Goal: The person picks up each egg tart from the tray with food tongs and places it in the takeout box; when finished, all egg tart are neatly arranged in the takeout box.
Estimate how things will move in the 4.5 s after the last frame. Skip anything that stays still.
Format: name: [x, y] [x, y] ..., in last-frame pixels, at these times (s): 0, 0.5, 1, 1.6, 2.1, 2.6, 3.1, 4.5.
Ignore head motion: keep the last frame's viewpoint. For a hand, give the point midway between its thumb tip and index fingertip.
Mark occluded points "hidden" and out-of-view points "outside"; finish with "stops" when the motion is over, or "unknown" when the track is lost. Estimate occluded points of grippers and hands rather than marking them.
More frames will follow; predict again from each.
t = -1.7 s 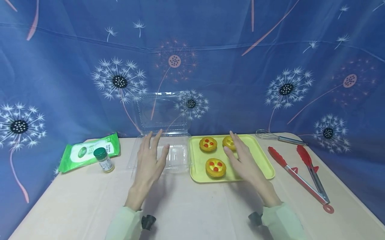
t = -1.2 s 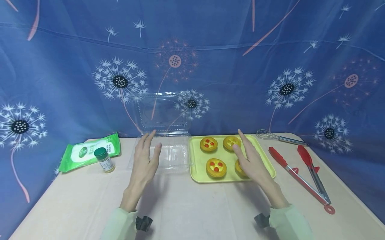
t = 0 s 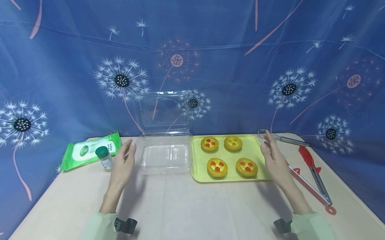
red-tipped metal food tongs: [304, 178] [304, 178] [304, 178] [304, 178] [297, 173] hidden hidden [257, 149]
left hand: [134, 142] [129, 152] [133, 162] stops
right hand: [269, 137] [282, 141] [299, 145] [323, 163] [316, 187] unknown

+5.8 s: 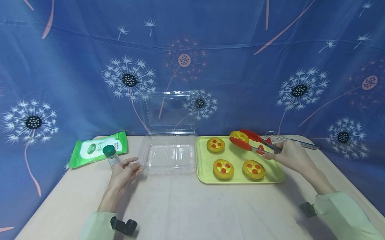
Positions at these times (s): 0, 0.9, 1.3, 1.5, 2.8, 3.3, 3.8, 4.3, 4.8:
red-tipped metal food tongs: [266, 151] [242, 152] [225, 152] [216, 155] [183, 159] [181, 158] [189, 155] [214, 156] [246, 159]
egg tart with yellow topping: [239, 138] [213, 140] [196, 141] [187, 145] [158, 157] [156, 160] stops
right hand: [273, 159] [247, 154] [233, 161] [222, 163] [190, 166] [189, 163] [199, 160] [218, 163] [249, 161]

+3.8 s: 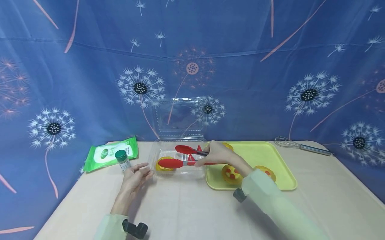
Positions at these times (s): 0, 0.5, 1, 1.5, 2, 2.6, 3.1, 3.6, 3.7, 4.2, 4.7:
red-tipped metal food tongs: [197, 159] [222, 160] [254, 164] [284, 176] [301, 190] [299, 195] [300, 191] [290, 181] [286, 180] [263, 172] [238, 167]
egg tart with red topping: [265, 173] [265, 173] [265, 173] [265, 173] [265, 173] [265, 173] [261, 170] [252, 161] [248, 160] [229, 156] [206, 153]
right hand: [207, 164] [226, 167] [258, 166] [288, 176] [307, 189] [306, 195] [307, 192] [294, 182] [291, 180] [267, 172] [242, 169]

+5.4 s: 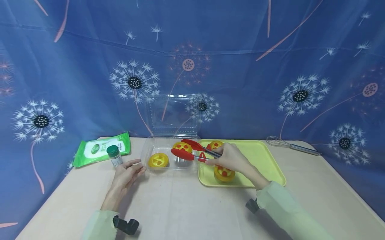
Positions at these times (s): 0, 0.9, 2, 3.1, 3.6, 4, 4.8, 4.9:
red-tipped metal food tongs: [208, 157] [192, 152] [190, 154] [214, 154] [243, 156] [249, 158] [239, 157] [238, 158]
egg tart with red topping: [182, 149] [172, 148] [173, 152] stops
right hand: [211, 162] [202, 158] [198, 160] [218, 157] [246, 156] [254, 160] [247, 164] [246, 165]

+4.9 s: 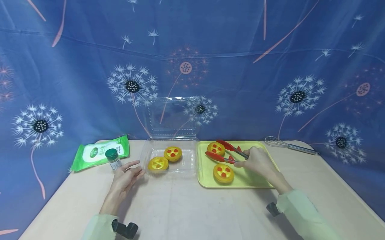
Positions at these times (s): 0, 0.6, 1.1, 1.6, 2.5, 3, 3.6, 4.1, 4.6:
red-tipped metal food tongs: [236, 159] [243, 159] [242, 158] [221, 163] [202, 160] [204, 159] [202, 158] [202, 157] [208, 159]
egg tart with red topping: [216, 149] [219, 147] [214, 143] [194, 152] [183, 155] stops
right hand: [245, 166] [246, 163] [246, 159] [225, 166] [210, 169] [213, 166] [210, 164] stops

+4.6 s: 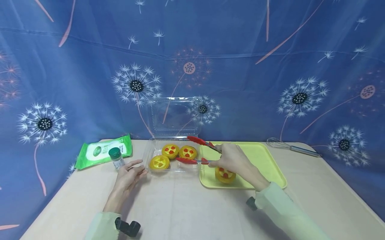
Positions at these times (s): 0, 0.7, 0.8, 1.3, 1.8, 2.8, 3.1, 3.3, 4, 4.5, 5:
red-tipped metal food tongs: [210, 158] [250, 171] [254, 175] [255, 186] [255, 187] [252, 173] [242, 170] [233, 168] [210, 165] [207, 162] [205, 162]
egg tart with red topping: [225, 174] [225, 174] [225, 174] [225, 174] [225, 173] [220, 155] [211, 153] [203, 154] [184, 158] [184, 157] [181, 159]
right hand: [215, 161] [255, 170] [258, 174] [259, 186] [259, 187] [256, 172] [246, 169] [237, 169] [213, 167] stops

